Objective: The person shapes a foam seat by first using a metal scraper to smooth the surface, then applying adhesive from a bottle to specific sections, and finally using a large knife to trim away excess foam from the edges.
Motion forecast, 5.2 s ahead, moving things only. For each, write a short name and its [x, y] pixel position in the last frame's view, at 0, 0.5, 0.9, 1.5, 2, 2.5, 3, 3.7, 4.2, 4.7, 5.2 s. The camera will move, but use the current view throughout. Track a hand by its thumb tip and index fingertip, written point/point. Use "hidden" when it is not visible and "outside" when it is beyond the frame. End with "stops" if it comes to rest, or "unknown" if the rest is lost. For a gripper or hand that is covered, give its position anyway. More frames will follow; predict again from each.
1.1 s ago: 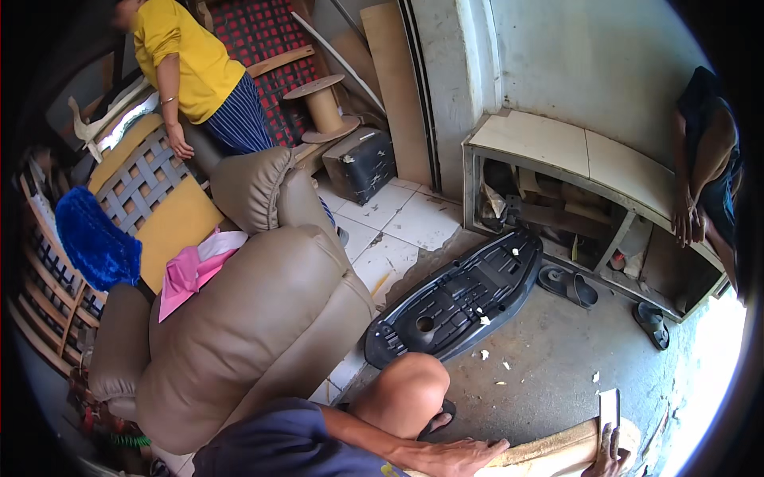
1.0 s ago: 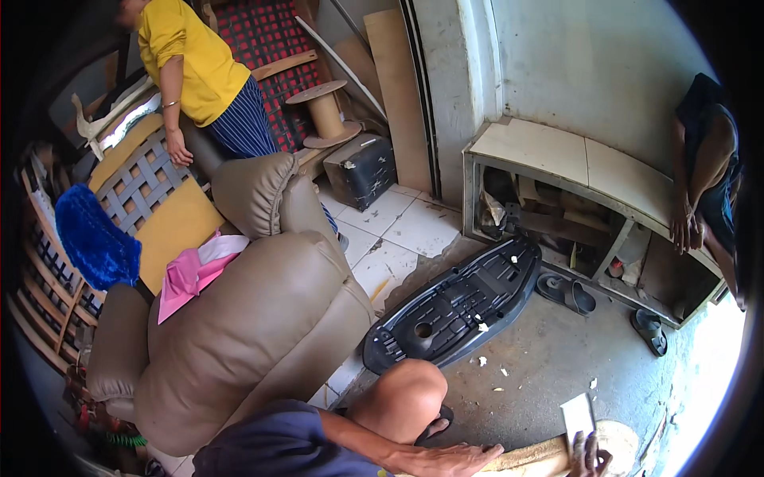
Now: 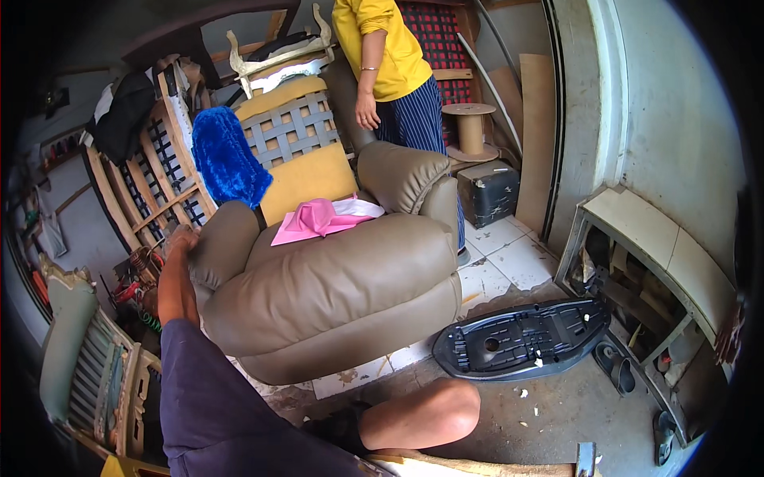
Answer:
foam motorcycle seat cushion: [489, 470] [489, 470] [489, 470] [489, 470] [489, 470] outside outside outside [543, 476] outside outside
flat metal scraper blade: [585, 461] [580, 458] [577, 459] [583, 463] [581, 474] outside outside hidden hidden outside hidden
brown leather armchair: [334, 280] [343, 277] [348, 283] [348, 274] [512, 348] stops
left hand: [205, 227]/[190, 230] [213, 243]/[196, 250] [213, 257]/[191, 259] [195, 262]/[169, 268] [208, 242]/[190, 233] outside/[530, 430] outside/[519, 435] outside/[522, 445] [540, 470]/[541, 455] [598, 462]/[614, 454] [536, 467]/[558, 455]
right hand: outside outside outside outside/[583, 460] outside/[580, 459] outside/[581, 455] outside unknown

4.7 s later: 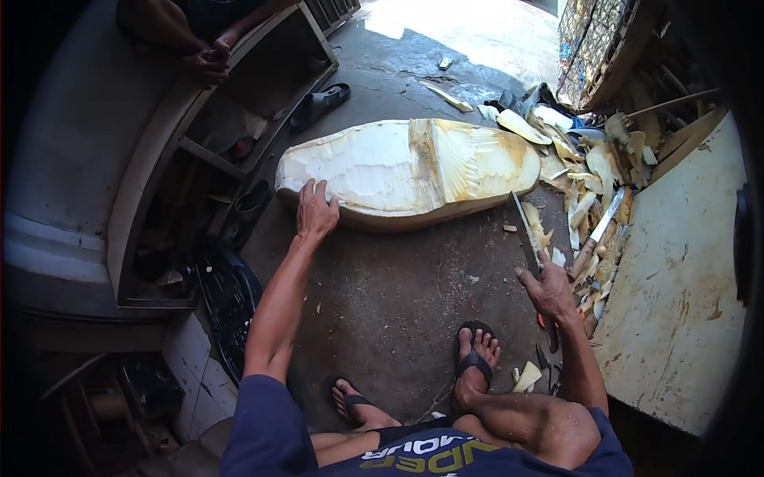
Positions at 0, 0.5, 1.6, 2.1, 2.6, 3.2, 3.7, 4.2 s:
foam motorcycle seat cushion: [408, 171] [440, 179] [417, 233] [394, 277] [387, 271] [376, 263] stops
flat metal scraper blade: [532, 265] [578, 238] [440, 176] [504, 211] [456, 237] [446, 247] [457, 254] [449, 216]
left hand: [331, 198]/[319, 181] [352, 277]/[332, 257] [375, 356]/[339, 327] [315, 369]/[298, 345] [409, 259]/[385, 234] [399, 249]/[376, 223] stops
right hand: [520, 273]/[533, 254] [570, 236]/[575, 220] [439, 198]/[441, 177] [497, 222]/[502, 207] [478, 288]/[467, 250] [475, 290]/[460, 268] [486, 288]/[467, 267] [485, 268]/[466, 245]

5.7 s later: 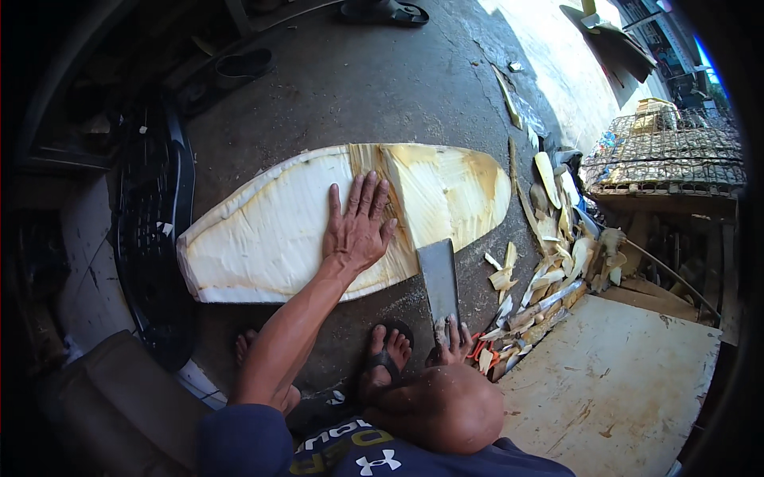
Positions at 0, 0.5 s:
flat metal scraper blade: [442, 301] [422, 208]
right hand: [438, 325]/[433, 304] [440, 280]/[433, 251]

